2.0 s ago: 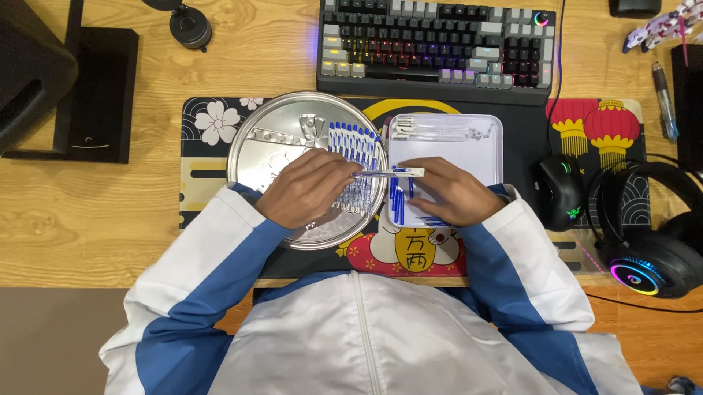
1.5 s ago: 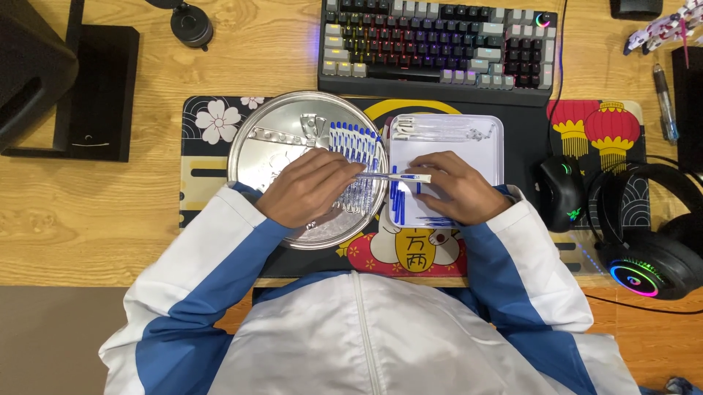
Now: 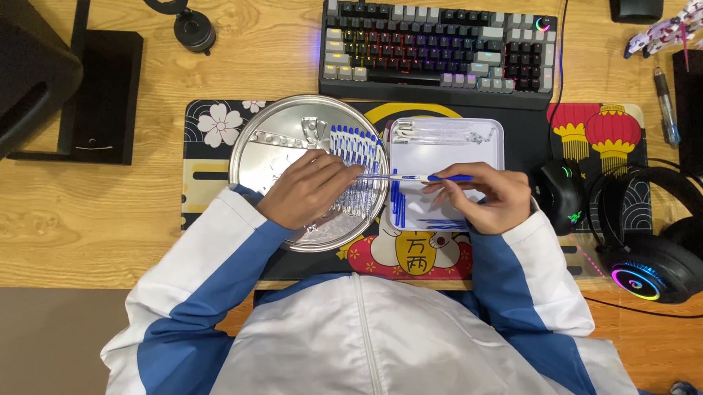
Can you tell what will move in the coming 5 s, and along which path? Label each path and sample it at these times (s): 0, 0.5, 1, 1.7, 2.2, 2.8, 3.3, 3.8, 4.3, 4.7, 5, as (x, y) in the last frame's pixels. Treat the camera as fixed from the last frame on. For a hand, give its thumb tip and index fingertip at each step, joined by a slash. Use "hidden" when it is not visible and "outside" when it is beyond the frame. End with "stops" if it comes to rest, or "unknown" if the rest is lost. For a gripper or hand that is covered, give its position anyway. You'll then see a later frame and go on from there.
clear pen with white clip: (381, 177) (378, 183) (386, 206) (374, 180) (374, 189) (376, 209) (382, 213) (360, 204) (300, 151) (313, 166) (319, 172)
blue pen plunger: (450, 178) (448, 200) (446, 222) (434, 179) hidden hidden (445, 220) (397, 203) (318, 115) (329, 130) (327, 129)
left hand: (352, 180)/(361, 170) (344, 181)/(361, 174) (353, 197)/(376, 187) (344, 182)/(359, 170) (348, 191)/(365, 181) (353, 200)/(371, 190) (356, 209)/(375, 194) (359, 214)/(376, 195) (306, 157)/(306, 129) (317, 172)/(319, 148) (321, 171)/(322, 148)
right hand: (447, 180)/(442, 173) (442, 200)/(429, 192) (423, 210)/(407, 203) (456, 181)/(438, 171) (444, 197)/(424, 184) (437, 225)/(413, 215) (417, 225)/(403, 208) (400, 217)/(381, 192) (426, 184)/(412, 169) (422, 188)/(414, 175) (422, 191)/(417, 181)

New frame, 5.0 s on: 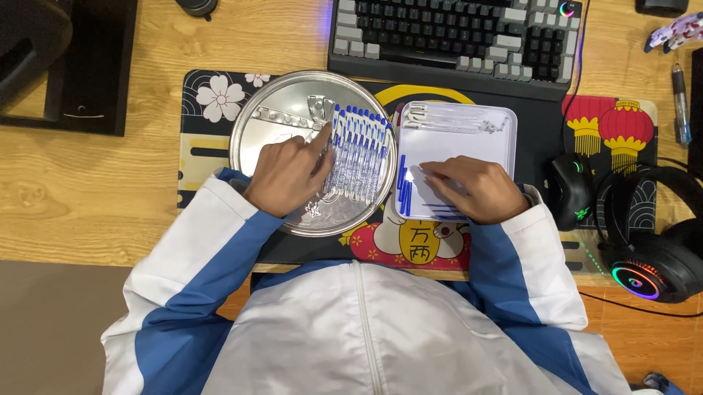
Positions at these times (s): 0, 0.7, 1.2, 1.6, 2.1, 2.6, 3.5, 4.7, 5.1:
clear pen barrel with white clip: (442, 128) (443, 130) (443, 159) (432, 191) (399, 197) (397, 177) stops
small metal spring: hidden hidden hidden hidden hidden hidden (492, 127) (496, 125) (479, 135)
left hand: (329, 154)/(330, 129) (330, 149)/(332, 132) (324, 147)/(335, 133) (357, 173)/(374, 159) (367, 196)/(379, 185) (369, 186)/(379, 174) stops
right hand: (432, 180)/(427, 169) (444, 154)/(443, 139) (446, 161)/(446, 156) (424, 192)/(412, 180) (404, 205)/(391, 199) (490, 141)/(496, 122) (507, 126)/(512, 123) (500, 132)/(502, 125) (504, 126)/(505, 122)

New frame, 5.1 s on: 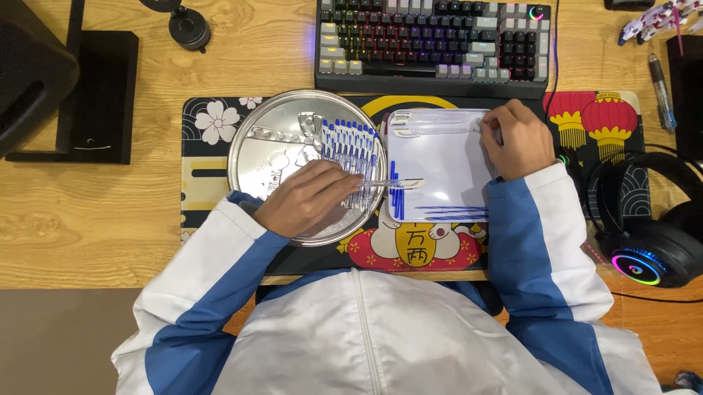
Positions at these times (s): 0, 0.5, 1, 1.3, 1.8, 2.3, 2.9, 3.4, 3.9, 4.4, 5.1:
small metal spring: (462, 136) (433, 153) (413, 171) (417, 170) hidden hidden hidden hidden hidden hidden hidden
blue ink refill: hidden hidden hidden hidden hidden hidden (440, 208) (440, 208) (446, 215) (452, 176) (456, 170)
right hand: (487, 126)/(488, 123) (438, 154)/(431, 149) (426, 172)/(415, 168) (432, 173)/(424, 167) (420, 188)/(411, 179) (407, 195)/(402, 190) (423, 184)/(416, 172) (453, 218)/(447, 206) (454, 220)/(451, 211) (456, 181)/(447, 169) (461, 198)/(451, 168)

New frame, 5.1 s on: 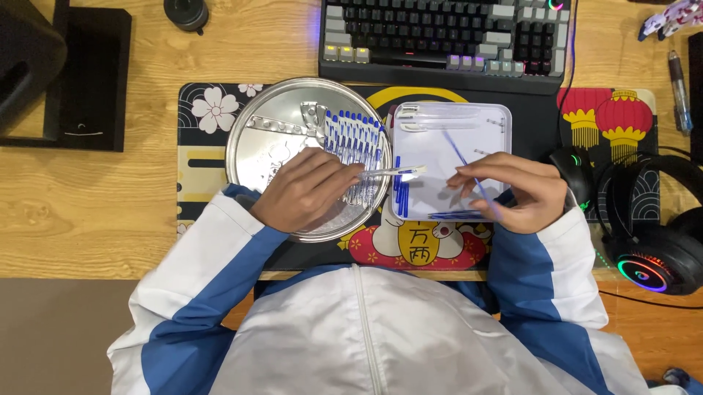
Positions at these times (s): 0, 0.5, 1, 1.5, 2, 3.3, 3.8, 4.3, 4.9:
blue ink refill: (472, 176) (488, 177) (495, 175) (489, 179) (457, 186) (460, 186) (381, 183) stops
right hand: (472, 201)/(464, 170) (508, 185)/(476, 170) (509, 179)/(479, 170) (504, 180)/(475, 173) (476, 190)/(448, 188) (478, 186)/(452, 188) (412, 203)/(413, 187) (414, 209)/(410, 190) (420, 205)/(414, 192)

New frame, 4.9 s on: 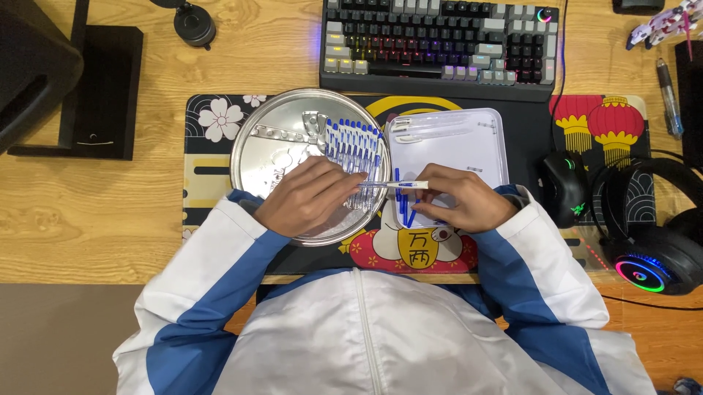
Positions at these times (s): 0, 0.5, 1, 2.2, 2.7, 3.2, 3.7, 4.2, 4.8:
blue pen plunger: (415, 204) (434, 190) (435, 186) (441, 186) (449, 180) (450, 174) (443, 175) (434, 198) hidden
right hand: (418, 208)/(412, 196) (443, 189)/(433, 175) (436, 192)/(430, 186) (433, 189)/(432, 183) (456, 184)/(454, 177) (456, 176)/(457, 171) (443, 177)/(443, 173) (435, 211)/(412, 189) (421, 204)/(404, 199)

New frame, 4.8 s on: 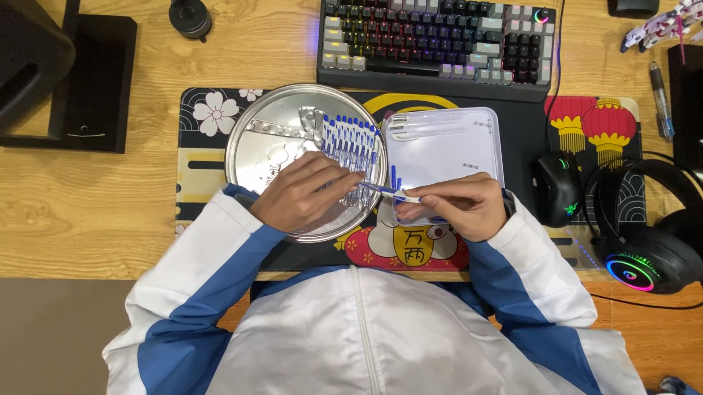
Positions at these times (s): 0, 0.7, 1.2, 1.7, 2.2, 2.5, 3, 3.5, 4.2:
clear pen barrel with white clip: (381, 191) (383, 199) (383, 198) (363, 192) (303, 142) (317, 161) stops
blue pen plunger: hidden hidden (427, 205) (397, 189) (310, 106) (319, 121) stops
left hand: (351, 189)/(363, 178) (355, 197)/(366, 186) (359, 199)/(370, 186) (355, 197)/(367, 178) (307, 151)/(302, 124) (314, 162)/(308, 138) (320, 164)/(315, 139) stops
right hand: (419, 201)/(402, 196) (399, 211)/(389, 201) (399, 205)/(387, 197) (390, 210)/(377, 175) (411, 191)/(393, 171) (411, 187)/(395, 174) (413, 180)/(400, 172) (412, 178)/(402, 172) (429, 169)/(425, 148)

